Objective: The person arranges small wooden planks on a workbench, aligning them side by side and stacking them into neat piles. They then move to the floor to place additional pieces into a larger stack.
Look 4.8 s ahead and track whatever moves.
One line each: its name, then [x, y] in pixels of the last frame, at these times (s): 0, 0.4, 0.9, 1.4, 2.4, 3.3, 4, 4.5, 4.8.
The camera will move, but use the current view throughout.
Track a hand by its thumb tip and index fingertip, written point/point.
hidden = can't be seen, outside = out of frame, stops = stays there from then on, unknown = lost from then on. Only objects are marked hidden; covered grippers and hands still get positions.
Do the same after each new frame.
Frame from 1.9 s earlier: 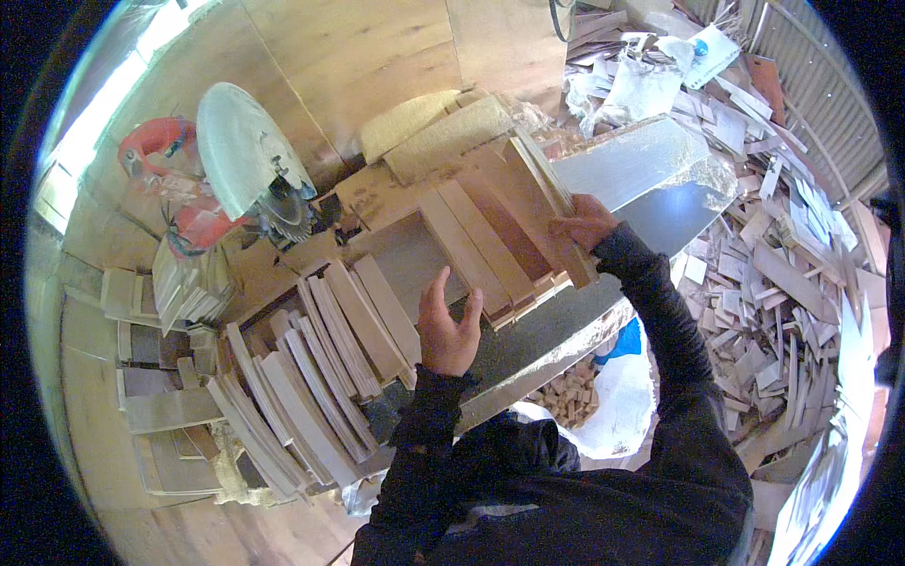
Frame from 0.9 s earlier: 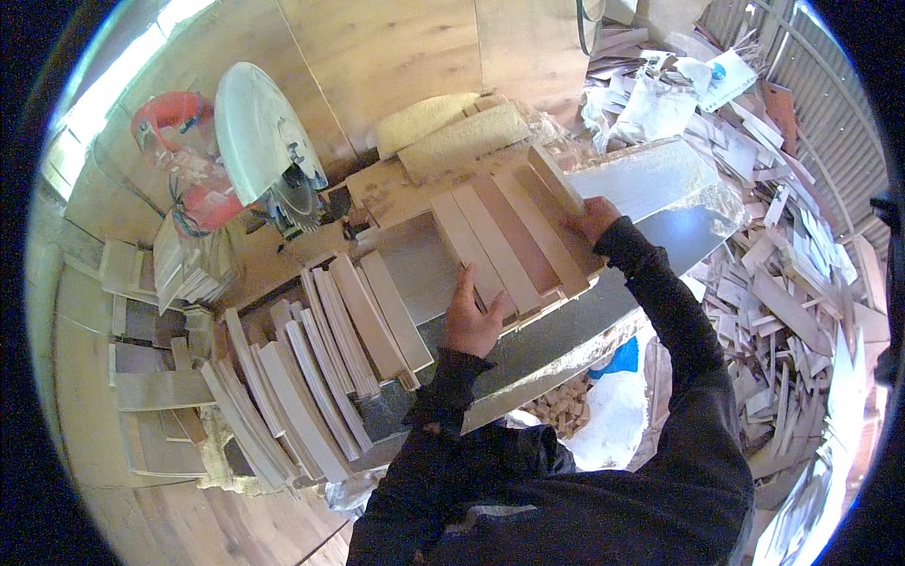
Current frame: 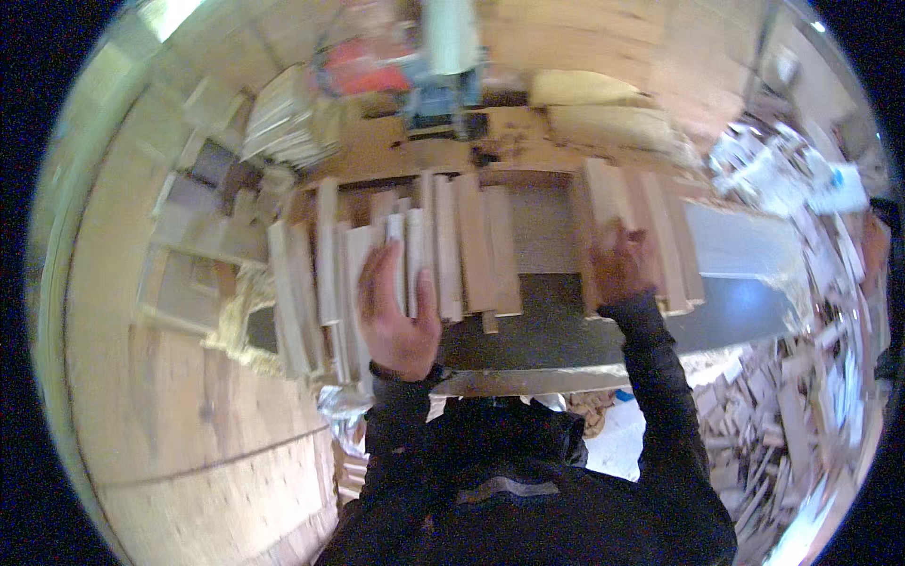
bundle of thin plywood strips: [362, 290] [362, 290] [362, 290] [370, 288] [372, 281] [511, 258] [504, 258] [546, 250] [570, 242]
bundle of pale wooden planks: [399, 269] [399, 269] [410, 281] [408, 280] [428, 274] [650, 220] [659, 209] [663, 232] hidden
brown wooden plank: hidden hidden hidden hidden hidden hidden hidden [598, 233] [659, 211]
left hand: [423, 276]/[389, 246] [358, 309]/[289, 300] [396, 327]/[338, 311] [411, 333]/[343, 311] [394, 345]/[371, 314] [523, 311]/[514, 279] [521, 313]/[502, 276] [563, 315]/[546, 262] [582, 309]/[567, 247]
right hand: [591, 255]/[602, 217] [507, 313]/[528, 269] [382, 356]/[432, 303] [380, 370]/[417, 320] [412, 380]/[434, 305] [651, 255]/[653, 254] [643, 257]/[664, 235] [584, 298]/[605, 254] [662, 250]/[670, 232]

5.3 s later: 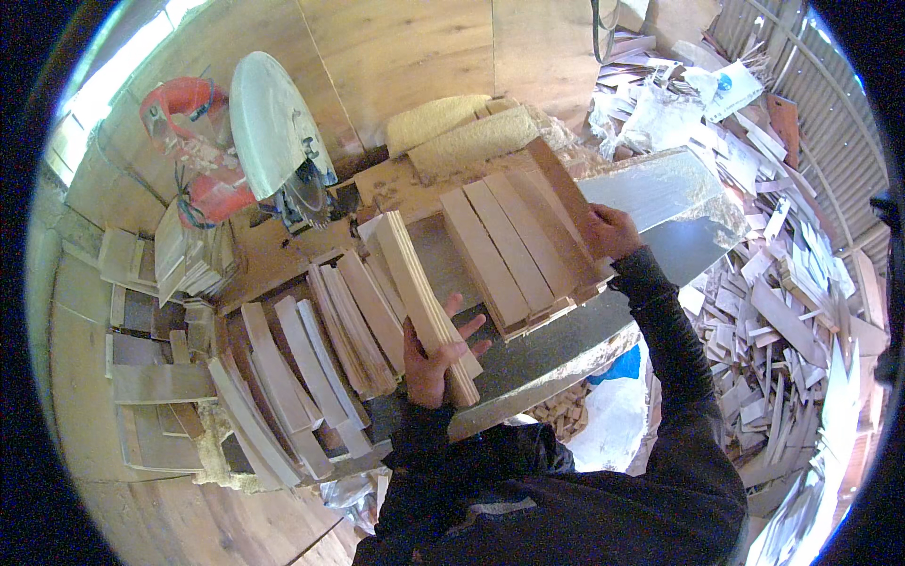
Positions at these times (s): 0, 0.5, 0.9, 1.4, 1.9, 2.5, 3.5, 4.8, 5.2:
bundle of thin plywood strips: [424, 300] [448, 286] [489, 266] [478, 241] hidden hidden hidden hidden hidden
thick bundle of tan planks: [351, 328] [351, 328] [351, 328] [351, 328] [351, 328] [350, 328] [342, 335] [399, 315] [549, 205]
left hand: [460, 348]/[426, 299] [478, 319]/[455, 300] [474, 270]/[462, 261] [483, 253]/[461, 242] [393, 314]/[333, 308] [358, 348]/[289, 349] [336, 367]/[279, 350] [290, 394]/[300, 374] [307, 385]/[314, 376]
right hand: [583, 221]/[580, 214] [561, 249]/[564, 217] [513, 247]/[532, 212] [510, 246]/[520, 229] [554, 273]/[553, 244] [372, 380]/[385, 316] [371, 378]/[386, 313] [429, 365]/[428, 305] [569, 261]/[578, 198]

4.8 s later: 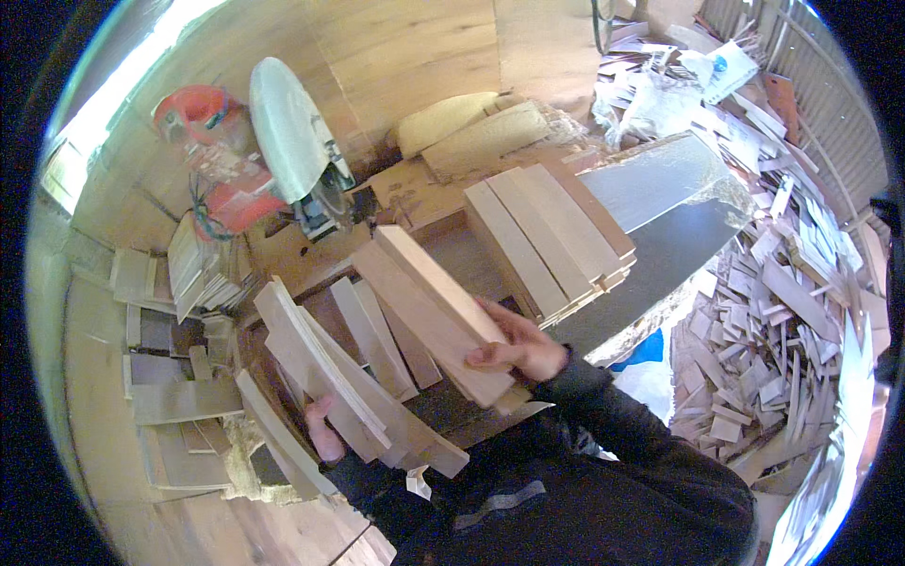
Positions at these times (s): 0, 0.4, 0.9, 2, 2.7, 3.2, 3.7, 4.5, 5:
thick bundle of tan planks: [438, 311] [574, 195] [595, 169] [591, 161] [591, 183] [602, 176] [591, 185] [594, 158] [588, 153]
bundle of uneven long planks: [339, 379] [365, 374] [368, 378] [376, 380] [382, 378] [384, 377] [395, 373] stops
left hand: [324, 401]/[332, 380] [342, 390]/[348, 380] [343, 395]/[349, 386] [345, 394]/[351, 385] [352, 388]/[358, 373] [356, 387]/[362, 372] [367, 382]/[369, 372] [368, 390]/[370, 375] [376, 390]/[373, 369]
right hand: [469, 359]/[461, 301] [595, 249]/[597, 188] [607, 221]/[617, 174] [613, 214]/[616, 166] [616, 234]/[613, 184] [621, 223]/[621, 186] [604, 212]/[609, 184] [602, 189]/[605, 178] [593, 198]/[602, 177]

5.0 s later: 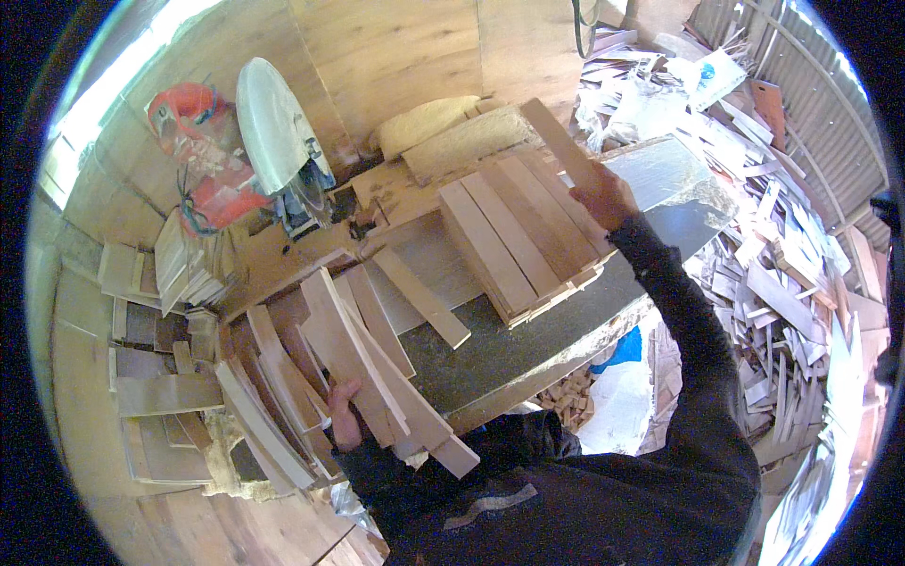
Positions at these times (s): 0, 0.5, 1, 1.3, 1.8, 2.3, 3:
thick bundle of tan planks: [563, 153] [486, 224] hidden hidden hidden hidden hidden
bundle of uneven long planks: [372, 371] [383, 361] [415, 313] [440, 334] [450, 317] [465, 295] [470, 296]
small bunch of wooden planks: hidden hidden [447, 274] [481, 238] [517, 188] [543, 179] [538, 191]
left hand: [351, 384]/[349, 365] [369, 372]/[365, 351] [419, 309]/[403, 288] [423, 308]/[419, 287] [442, 288]/[434, 272] [456, 266]/[446, 252] [461, 267]/[448, 252]
right hand: [567, 197]/[577, 177] [493, 274]/[525, 226] [444, 373]/[469, 282] [491, 322]/[518, 248] [532, 236]/[528, 200] [555, 229]/[565, 201] [565, 241]/[570, 203]

